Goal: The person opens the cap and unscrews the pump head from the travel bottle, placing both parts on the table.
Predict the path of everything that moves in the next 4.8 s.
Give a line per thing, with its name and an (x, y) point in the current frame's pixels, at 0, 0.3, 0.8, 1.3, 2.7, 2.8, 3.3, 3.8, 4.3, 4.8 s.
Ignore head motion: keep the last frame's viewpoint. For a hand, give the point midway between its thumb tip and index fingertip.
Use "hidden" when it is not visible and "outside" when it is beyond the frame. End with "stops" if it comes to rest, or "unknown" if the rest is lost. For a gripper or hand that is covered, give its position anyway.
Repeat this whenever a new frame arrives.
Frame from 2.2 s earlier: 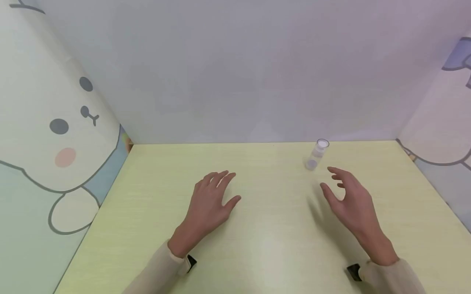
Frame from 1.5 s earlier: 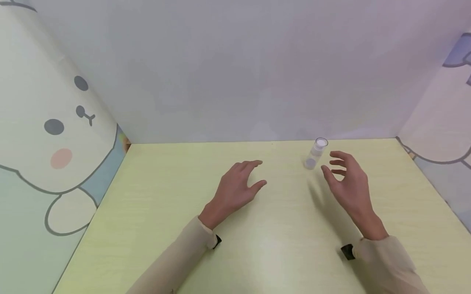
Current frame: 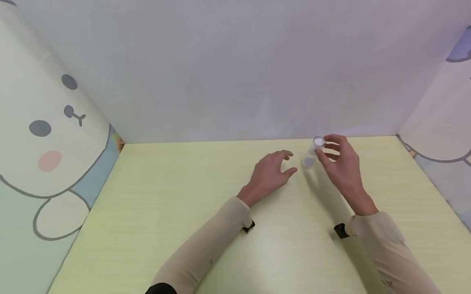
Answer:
clear travel bottle body: (311, 158) (311, 158) (310, 158) (307, 159) (301, 161) (300, 161) (299, 165) (292, 170) (282, 174) (274, 176)
white pump head: (316, 146) (316, 146) (317, 146) (316, 146) (313, 147) (312, 147) (313, 151) (311, 160) (304, 169) (297, 172)
clear plastic cap: (318, 143) (318, 143) (318, 144) (319, 143) (316, 145) (315, 145) (316, 148) (315, 159) (308, 168) (302, 172)
left hand: (296, 163) (301, 162) (306, 160) (310, 158) (308, 161) (307, 162) (306, 166) (300, 172) (288, 176) (279, 178)
right hand: (324, 144) (322, 143) (322, 143) (324, 143) (321, 144) (321, 145) (322, 149) (321, 159) (310, 171) (303, 179)

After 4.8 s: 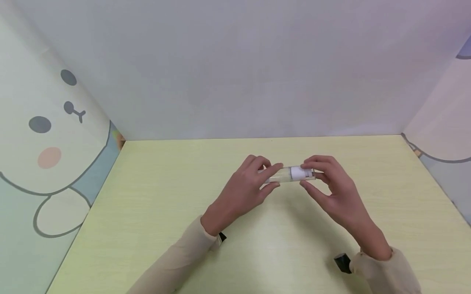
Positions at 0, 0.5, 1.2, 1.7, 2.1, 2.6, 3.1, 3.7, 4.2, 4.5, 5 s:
left hand: (282, 178) (277, 180) (276, 180) (279, 179) (283, 180) (284, 181) (285, 183) stops
right hand: (306, 180) (300, 181) (300, 181) (313, 167) (313, 165) (313, 167) (314, 169) (311, 171) stops

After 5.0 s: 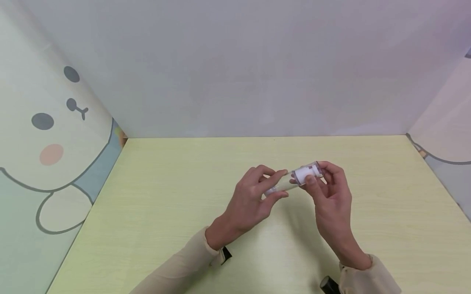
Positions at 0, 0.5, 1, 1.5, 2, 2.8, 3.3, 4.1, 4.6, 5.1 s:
clear travel bottle body: (280, 184) (280, 184) (281, 185) (276, 178) (272, 176) stops
white pump head: (305, 174) (305, 174) (307, 178) (302, 168) (298, 164) stops
clear plastic cap: (310, 171) (310, 172) (340, 162) (331, 162) (325, 162) (320, 161) (324, 163) (322, 169) stops
left hand: (289, 187) (289, 186) (288, 188) (285, 181) (282, 178) stops
right hand: (314, 172) (314, 172) (343, 159) (340, 161) (328, 162) (321, 162) (325, 164) (325, 169) stops

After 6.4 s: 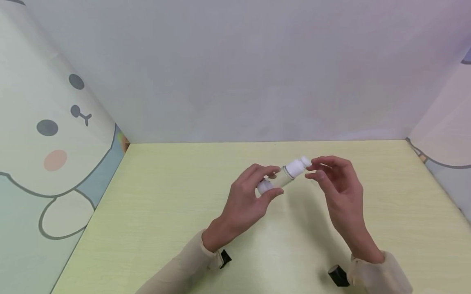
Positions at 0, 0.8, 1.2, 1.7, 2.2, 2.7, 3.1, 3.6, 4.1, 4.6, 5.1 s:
clear travel bottle body: (274, 181) (280, 187) (281, 189) stops
white pump head: (297, 167) (304, 174) (304, 174) (302, 177) (300, 178) (300, 176) (304, 179) (301, 177) (301, 175) (303, 178) (303, 179)
left hand: (282, 184) (289, 192) (290, 192) (286, 194) stops
right hand: (322, 168) (314, 174) (311, 176) (307, 179) (308, 181) (312, 177) (310, 181) stops

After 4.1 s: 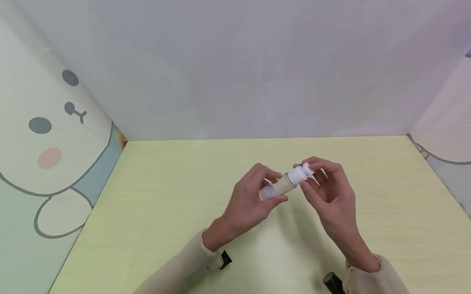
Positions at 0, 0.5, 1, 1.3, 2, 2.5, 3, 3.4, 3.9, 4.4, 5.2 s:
right hand: (309, 178) (311, 176) (307, 178) (307, 178) (309, 178) (307, 179) (307, 180) (311, 179) (307, 185) (302, 185) (302, 187)

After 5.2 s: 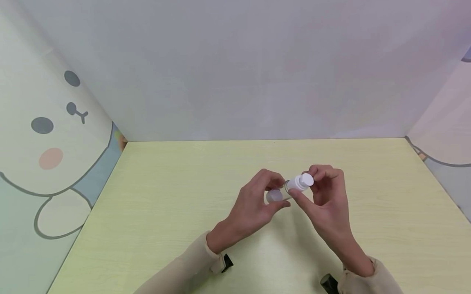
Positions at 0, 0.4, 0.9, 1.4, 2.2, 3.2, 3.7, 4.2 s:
white pump head: (300, 183) (298, 181) (297, 179) (301, 183) (298, 180) (297, 179) (299, 179) (306, 174)
right hand: (303, 188) (303, 184) (305, 182) (305, 188) (305, 182) (306, 183) (305, 183) (311, 178)

